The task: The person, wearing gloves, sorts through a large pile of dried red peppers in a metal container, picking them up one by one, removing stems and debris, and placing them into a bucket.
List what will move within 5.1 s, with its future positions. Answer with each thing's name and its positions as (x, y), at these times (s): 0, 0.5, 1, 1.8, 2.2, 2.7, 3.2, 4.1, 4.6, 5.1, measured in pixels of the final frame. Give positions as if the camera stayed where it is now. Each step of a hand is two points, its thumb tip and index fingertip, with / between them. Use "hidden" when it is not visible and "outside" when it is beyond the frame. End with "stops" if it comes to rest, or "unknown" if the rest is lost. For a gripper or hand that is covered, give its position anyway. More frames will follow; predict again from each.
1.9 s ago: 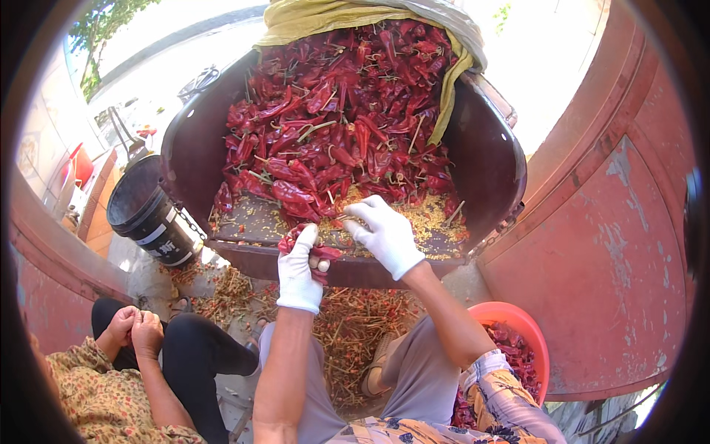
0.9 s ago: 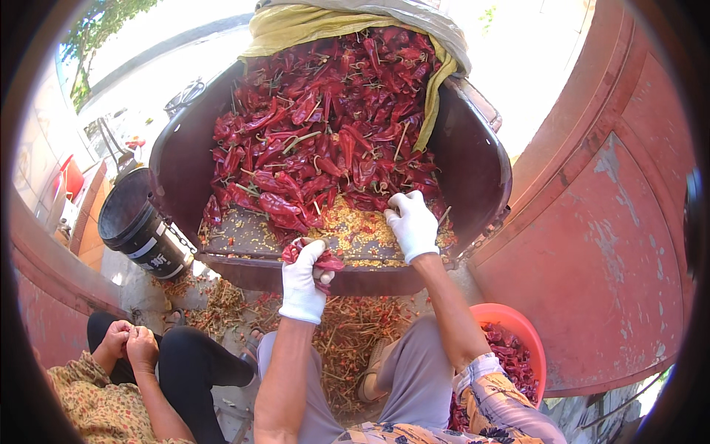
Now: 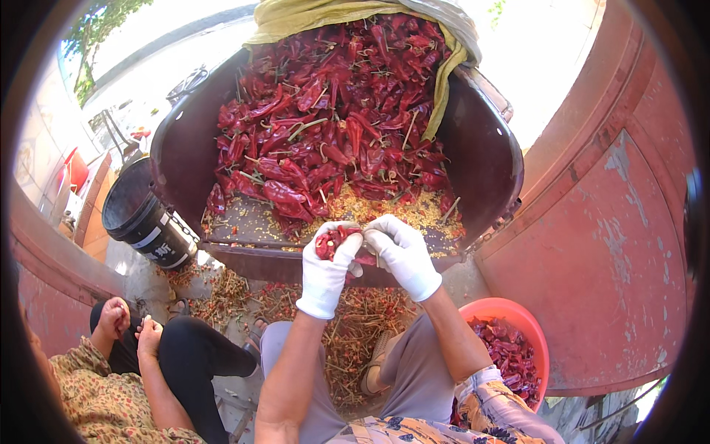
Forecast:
handful of dried red peppers: (335, 243) (311, 249) (321, 249) (328, 245) (358, 245) (332, 237) (341, 237) (305, 246) (342, 249) (338, 247)
slim dried red pepper: hidden hidden hidden (366, 176) (374, 230) (363, 241) hidden hidden hidden hidden
small dried red pepper: hidden hidden hidden hidden hidden hidden hidden (374, 241) (355, 238) (349, 234)
left hand: (357, 238)/(354, 229) (307, 226)/(308, 231) (327, 233)/(326, 227) (342, 231)/(339, 226) (374, 241)/(362, 233) (344, 219)/(340, 221) (356, 225)/(348, 216) (307, 220)/(306, 228) (363, 244)/(357, 242) (352, 238)/(351, 237)
right hand: (370, 235)/(368, 235) (362, 285)/(357, 288) (387, 194)/(391, 188) (385, 183)/(383, 181) (370, 204)/(367, 217) (369, 214)/(361, 205) (372, 199)/(370, 200) (377, 264)/(375, 254) (371, 246)/(374, 236) (371, 243)/(371, 235)

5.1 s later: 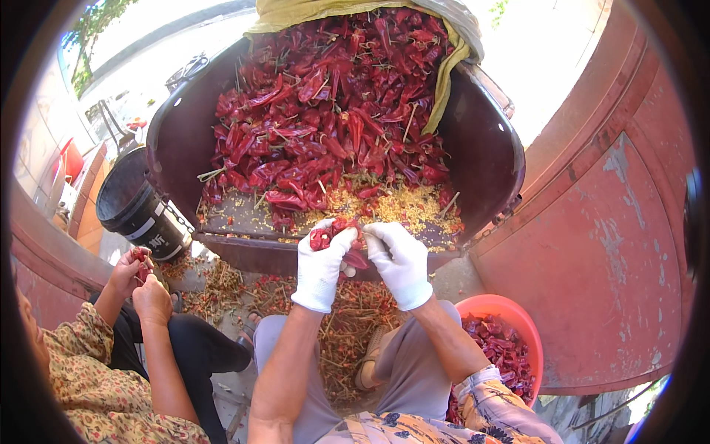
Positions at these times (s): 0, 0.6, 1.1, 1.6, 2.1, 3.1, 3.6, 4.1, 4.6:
handful of dried red peppers: (336, 240) (331, 241) (341, 245) (341, 248) (342, 252) (341, 256) (345, 256) (348, 257) (368, 262)
left hand: (351, 230)/(349, 229) (326, 227)/(333, 223) (351, 237)/(352, 228) (354, 241)/(356, 237) (352, 238)/(356, 241) (350, 241)/(354, 243) (354, 242)/(357, 244) (353, 247)/(356, 245) (378, 252)/(380, 258)
right hand: (370, 236)/(370, 227) (384, 237)/(378, 222) (365, 245)/(369, 230) (370, 251)/(372, 237) (372, 247)/(365, 239) (371, 249)/(367, 249) (378, 248)/(372, 251) (378, 248)/(374, 249) (442, 222)/(433, 227)

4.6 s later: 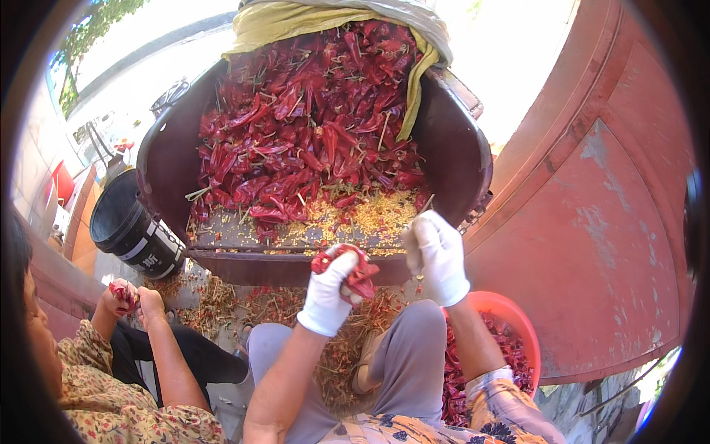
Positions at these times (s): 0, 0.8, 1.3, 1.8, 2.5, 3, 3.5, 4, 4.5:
small bunch of dried red peppers: hidden hidden (288, 233) (297, 238) (268, 234) (255, 242) (268, 247) (298, 245) (317, 258)
broad dried red pepper: hidden (337, 197) (355, 265) (355, 265) (355, 265) (299, 325) (259, 297) (308, 251) hidden
left hand: (353, 257)/(356, 262) (350, 245)/(362, 248) (293, 230)/(292, 225) (302, 221)/(311, 220) (276, 214)/(277, 217) (267, 219)/(269, 218) (287, 235)/(293, 223) (314, 235)/(318, 227) (336, 252)/(335, 247)
right hand: (412, 224)/(404, 229) (352, 198)/(354, 194) (359, 211)/(359, 205) (352, 204)/(354, 198) (317, 303)/(316, 301) (312, 336)/(316, 330) (304, 290)/(312, 297) (355, 222)/(338, 228) (339, 240)/(339, 237)

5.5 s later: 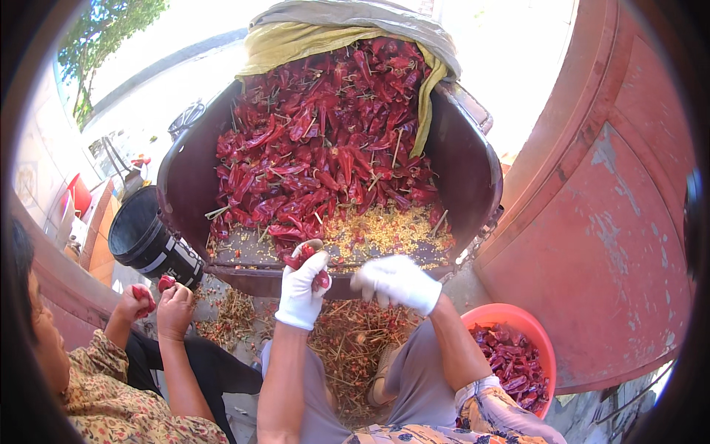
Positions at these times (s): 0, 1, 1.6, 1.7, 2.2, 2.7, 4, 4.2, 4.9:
small bunch of dried red peppers: (307, 262) (327, 252) (333, 266) (333, 264) (334, 259) (335, 268) (315, 255) (320, 254) (338, 253)
dried red pepper: (395, 184) (384, 172) (352, 223) (345, 231) (335, 246) (334, 257) hidden hidden hidden
left hand: (320, 253)/(319, 245) (339, 240)/(338, 236) (326, 233)/(338, 234) (329, 235)/(343, 239) (346, 249)/(345, 244) (354, 260)/(355, 258) (330, 240)/(330, 236) (330, 239)/(331, 232) (354, 245)/(356, 238)
right hand: (365, 272)/(364, 282) (381, 186)/(382, 184) (359, 226)/(352, 213) (358, 248)/(346, 235) (358, 241)/(351, 230) (356, 251)/(351, 246) (375, 190)/(380, 188) (379, 195)/(379, 196) (356, 232)/(350, 223)

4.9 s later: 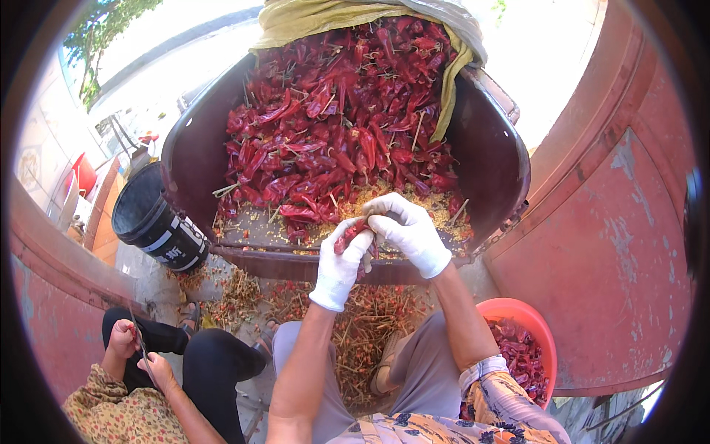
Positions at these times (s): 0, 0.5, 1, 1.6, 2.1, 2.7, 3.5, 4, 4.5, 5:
small bunch of dried red peppers: (352, 239) (351, 248) (343, 254) (334, 247) (350, 257) (357, 258) (332, 250) (312, 249) (365, 260) (346, 234)
long dried red pepper: (380, 140) (380, 140) (380, 140) (384, 144) (379, 185) (367, 244) hidden hidden hidden hidden
long pale pepper stem: hidden hidden hidden hidden hidden (376, 177) (376, 167) (392, 220) (409, 286) hidden
left hand: (370, 231)/(371, 223) (368, 231)/(369, 235) (357, 234)/(361, 237) (340, 224)/(344, 216) (357, 236)/(357, 213) (373, 244)/(369, 234) (334, 220)/(337, 214) (316, 221)/(314, 215) (384, 261)/(386, 253) (365, 228)/(353, 208)
right hand: (373, 218)/(366, 207) (380, 219)/(373, 213) (416, 196)/(405, 194) (391, 160)/(399, 161) (394, 208)/(396, 205) (381, 236)/(380, 230) (388, 190)/(391, 182) (380, 267)/(373, 265) (385, 170)/(390, 166) (382, 201)/(373, 203)

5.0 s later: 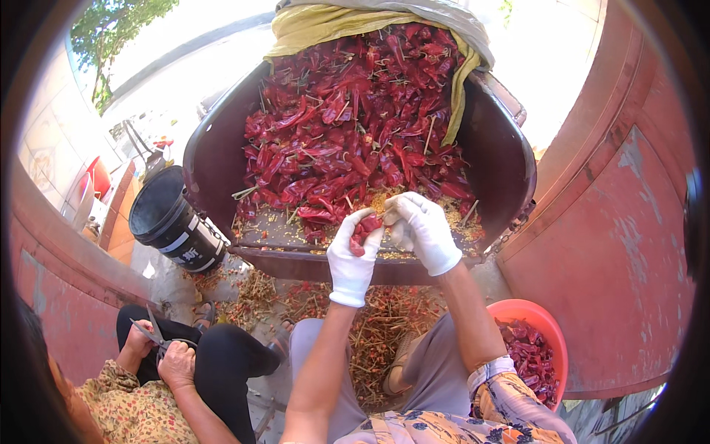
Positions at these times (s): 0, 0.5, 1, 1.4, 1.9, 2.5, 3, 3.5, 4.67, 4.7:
small bunch of dried red peppers: (362, 235) (369, 252) (371, 255) (365, 257) (369, 251) (353, 253) (362, 250) (371, 242) (341, 254) (344, 252)
dried red pepper: hidden hidden hidden hidden (416, 159) (416, 159) (411, 158) (384, 221) hidden hidden
left hand: (381, 230)/(369, 211) (389, 235)/(392, 237) (388, 241)/(393, 240) (375, 234)/(378, 236) (384, 238)/(386, 239) (362, 229)/(362, 230) (369, 227)/(371, 221) (381, 239)/(379, 215) (353, 231)/(348, 233) (354, 230)/(350, 232)
right hand: (396, 204)/(388, 206) (401, 211)/(395, 214) (406, 213)/(397, 216) (412, 210)/(405, 212) (401, 216)/(397, 219) (401, 187)/(408, 178) (397, 184)/(402, 176) (393, 231)/(392, 227) (380, 215)/(378, 215) (379, 201)/(380, 198)

